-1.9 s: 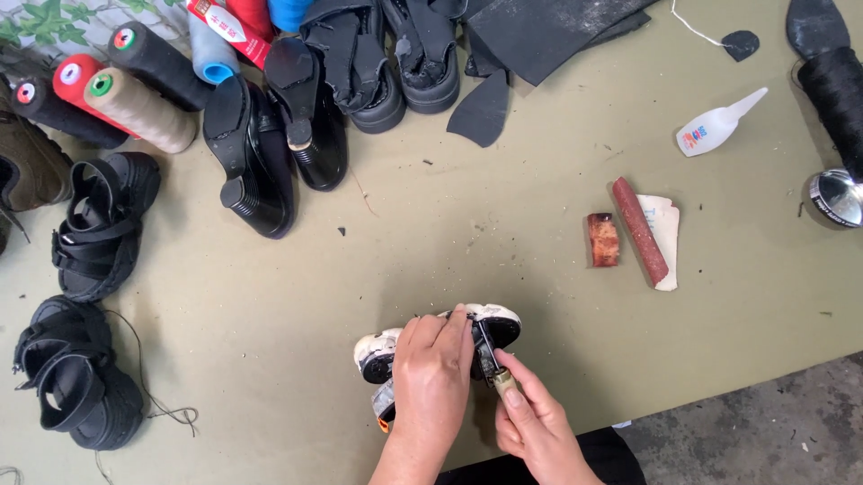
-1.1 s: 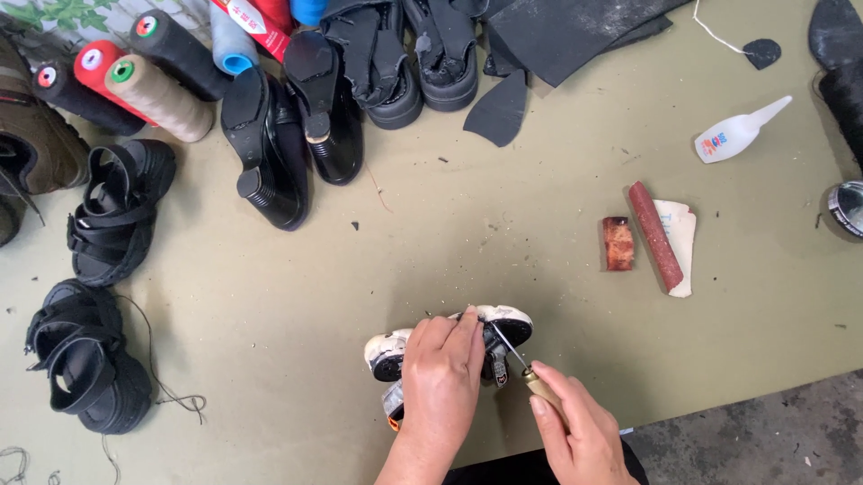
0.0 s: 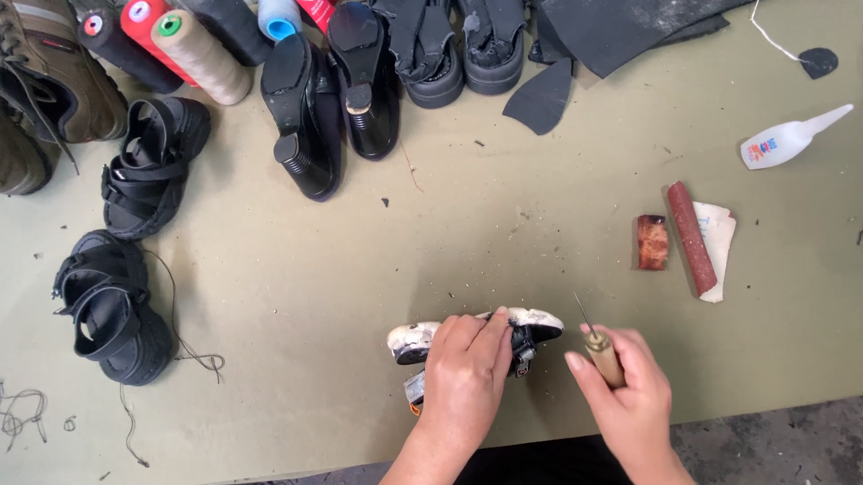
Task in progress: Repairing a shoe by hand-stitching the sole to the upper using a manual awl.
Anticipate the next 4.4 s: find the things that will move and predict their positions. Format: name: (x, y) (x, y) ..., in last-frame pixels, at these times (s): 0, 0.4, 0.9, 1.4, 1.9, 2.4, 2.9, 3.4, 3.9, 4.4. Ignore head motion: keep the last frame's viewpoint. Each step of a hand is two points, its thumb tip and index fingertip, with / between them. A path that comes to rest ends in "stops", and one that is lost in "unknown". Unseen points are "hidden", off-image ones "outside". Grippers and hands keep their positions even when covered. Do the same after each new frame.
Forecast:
small black sandal with white sole: (473, 350) (477, 360) (497, 365) (490, 361) (483, 352) (479, 332) (451, 297) (436, 282) (431, 272) (427, 264)
wooden-handled stitching awl: (597, 342) (570, 330) (570, 326) (569, 321) (573, 314) (569, 299) (561, 281) (522, 306) (515, 304) (510, 289)
left hand: (504, 325)/(503, 311) (488, 350)/(498, 326) (496, 312)/(499, 332) (500, 303)/(511, 321) (501, 290)/(520, 284) (460, 331)/(451, 300) (437, 297)/(436, 279) (439, 285)/(454, 248) (457, 242)/(455, 227) (449, 238)/(444, 215)
right hand: (575, 357)/(588, 331) (548, 346)/(548, 326) (545, 345)/(546, 330) (543, 337)/(547, 322) (545, 330)/(550, 314) (541, 315)/(543, 300) (538, 302)/(545, 275) (529, 320)/(517, 295) (519, 316)/(504, 280) (515, 305)/(498, 268)

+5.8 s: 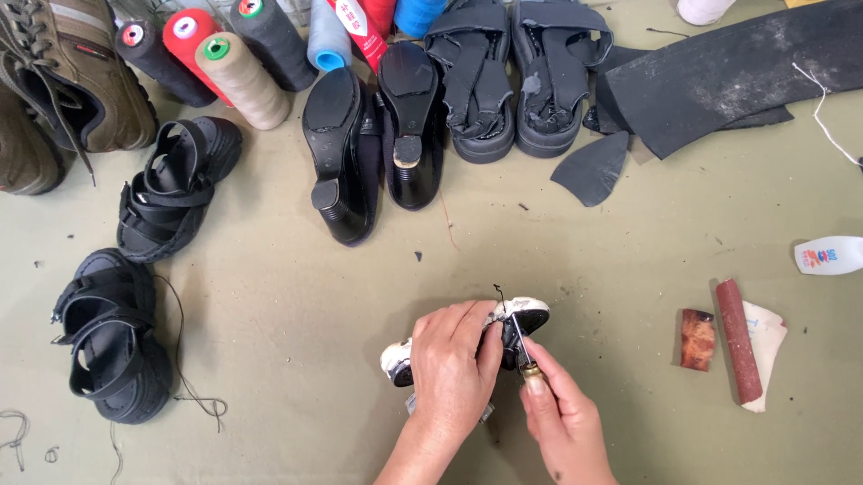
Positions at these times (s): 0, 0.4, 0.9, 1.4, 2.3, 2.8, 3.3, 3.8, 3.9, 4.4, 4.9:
small black sandal with white sole: (467, 348) (466, 349) (470, 352) (466, 359) (467, 367) (464, 367) (463, 353) (465, 350) (465, 351) (468, 351) (473, 373)
wooden-handled stitching awl: (531, 370) (532, 368) (529, 370) (530, 364) (544, 367) (538, 365) (527, 353) (523, 350) (526, 349) (527, 354) (534, 376)
left hand: (491, 318)/(495, 309) (491, 320)/(495, 308) (496, 325)/(498, 311) (492, 329)/(494, 317) (491, 338)/(493, 328) (492, 337)/(495, 322) (489, 322)/(493, 311) (490, 316)/(494, 308) (491, 318)/(493, 307) (494, 323)/(498, 310) (500, 348)/(508, 334)
right hand: (533, 384)/(525, 343) (536, 381)/(527, 341) (530, 383)/(527, 343) (533, 382)/(529, 345) (556, 376)/(536, 338) (542, 374)/(529, 337) (528, 368)/(525, 332) (524, 362)/(518, 326) (529, 356)/(517, 323) (533, 363)/(517, 326) (535, 392)/(531, 351)

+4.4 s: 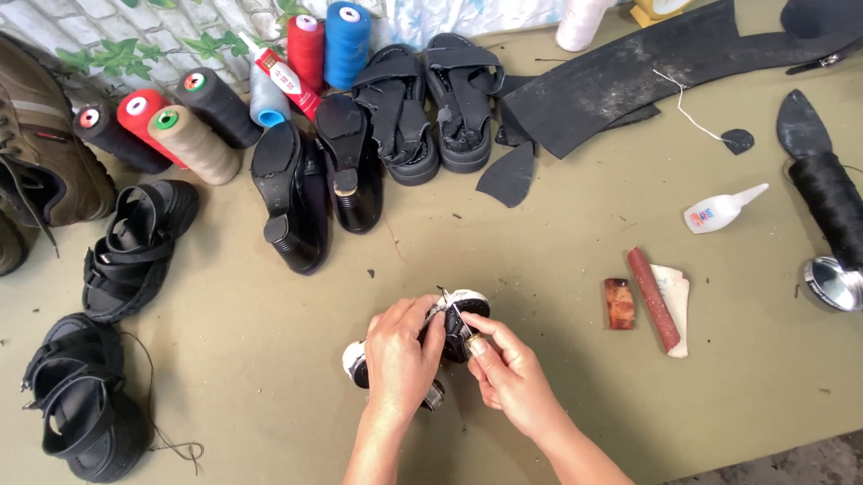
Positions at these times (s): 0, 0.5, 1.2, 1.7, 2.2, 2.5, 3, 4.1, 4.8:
small black sandal with white sole: (417, 342) (422, 359) (430, 375) (428, 380) (442, 383) (441, 381) (434, 367) (432, 366) (422, 364)
wooden-handled stitching awl: (472, 338) (484, 358) (491, 370) (491, 373) (488, 372) (489, 375) (490, 374) (489, 372) (483, 362)
left hand: (435, 313)/(438, 302) (442, 332)/(447, 319) (438, 327)/(475, 317) (430, 333)/(454, 342) (431, 362)/(432, 389) (458, 330)/(467, 349) (411, 324)/(432, 336) (433, 318)/(450, 327) (451, 345)/(450, 359)
right hand: (477, 344)/(462, 317) (486, 371)/(479, 338) (493, 383)/(486, 351) (493, 386)/(483, 356) (490, 387)/(481, 355) (491, 390)/(482, 357) (491, 387)/(482, 355) (489, 386)/(480, 352) (483, 371)/(470, 345)

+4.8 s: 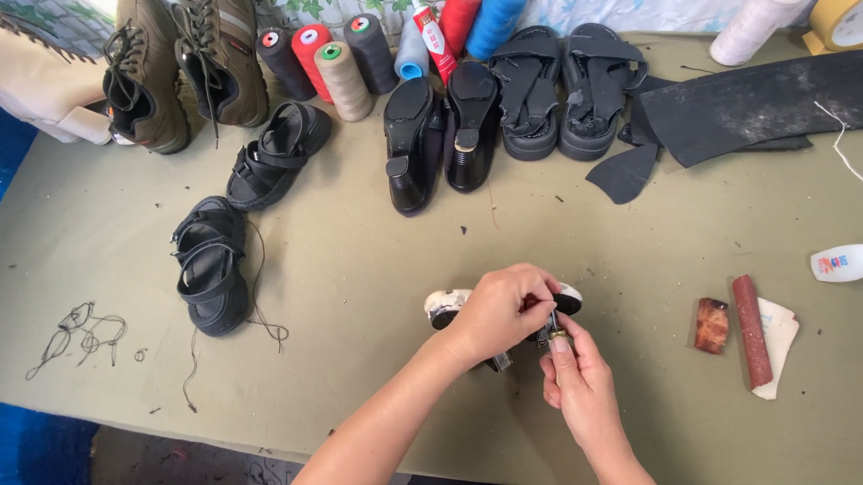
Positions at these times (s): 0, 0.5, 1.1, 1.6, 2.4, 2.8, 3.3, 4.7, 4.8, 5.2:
left hand: (539, 304)/(537, 315) (533, 293)/(532, 260) (539, 293)/(530, 302) (540, 291)/(535, 290) (539, 291)/(539, 289) (540, 295)/(541, 292) (546, 297)/(544, 302) (546, 295)/(550, 286) stops
right hand: (558, 341)/(548, 318) (555, 332)/(546, 309) (556, 336)/(550, 310) (556, 330)/(546, 319) (552, 335)/(554, 321) (562, 338)/(552, 320) (564, 353)/(568, 324) (557, 356)/(568, 321) (556, 359)/(570, 322) (576, 354)/(561, 320)

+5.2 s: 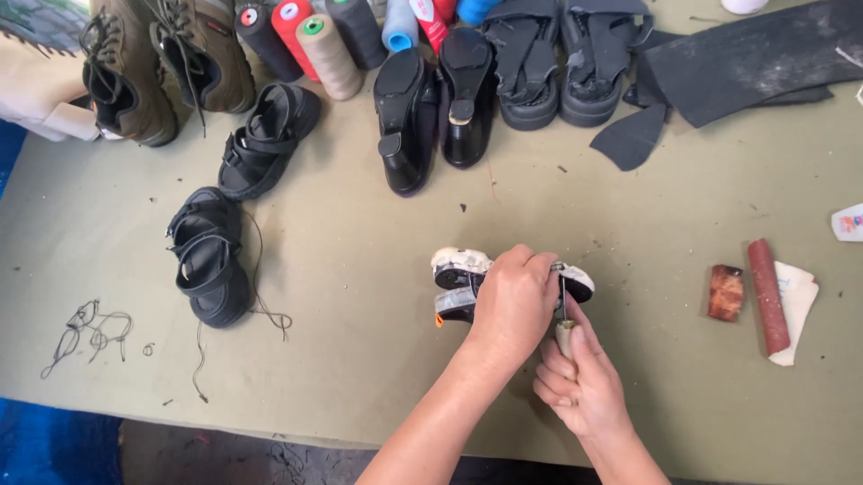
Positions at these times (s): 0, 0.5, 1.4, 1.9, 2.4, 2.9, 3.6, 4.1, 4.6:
small black sandal with white sole: (510, 286) (509, 289) (506, 286) (500, 287) (500, 290) (500, 303) (491, 257) (509, 251) (506, 248)
wooden-handled stitching awl: (565, 325) (564, 325) (569, 342) (588, 318) (584, 267) (573, 257) (555, 239) (607, 262) (604, 278)
left hand: (546, 272)/(551, 260) (548, 272)/(552, 261) (544, 269)/(547, 255) (535, 273)/(542, 257) (535, 283)/(532, 269) (491, 312)/(523, 283) (481, 260)/(508, 225) (506, 244)/(536, 220) (527, 249)/(534, 232)
right hand: (580, 330)/(564, 295) (562, 334)/(571, 298) (571, 350)/(565, 314) (585, 330)/(582, 300) (642, 319)/(631, 307) (574, 265)/(555, 260) (570, 237)/(554, 231) (617, 268)/(604, 253) (611, 289)/(597, 271)

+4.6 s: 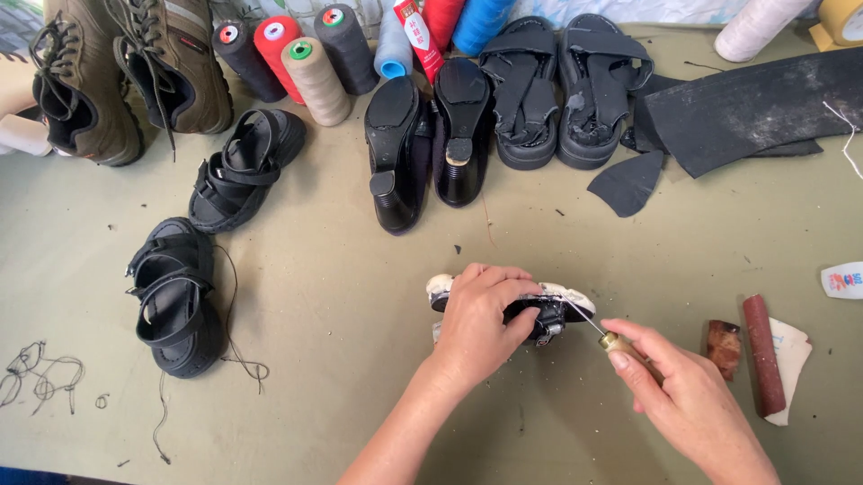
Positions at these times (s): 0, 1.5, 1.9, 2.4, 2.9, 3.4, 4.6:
wooden-handled stitching awl: (610, 341) (612, 359) (610, 363) (604, 369) (591, 345) stops
left hand: (530, 308)/(538, 291) (520, 333)/(520, 335) (551, 317)/(554, 307) (548, 301)/(551, 300) (546, 279)/(551, 272) stops
right hand: (619, 356)/(601, 331) (620, 378)/(602, 349) (618, 381)/(599, 354) (609, 388)/(594, 357) (597, 365)/(583, 330) (590, 360)/(580, 326) (587, 364)/(578, 328)

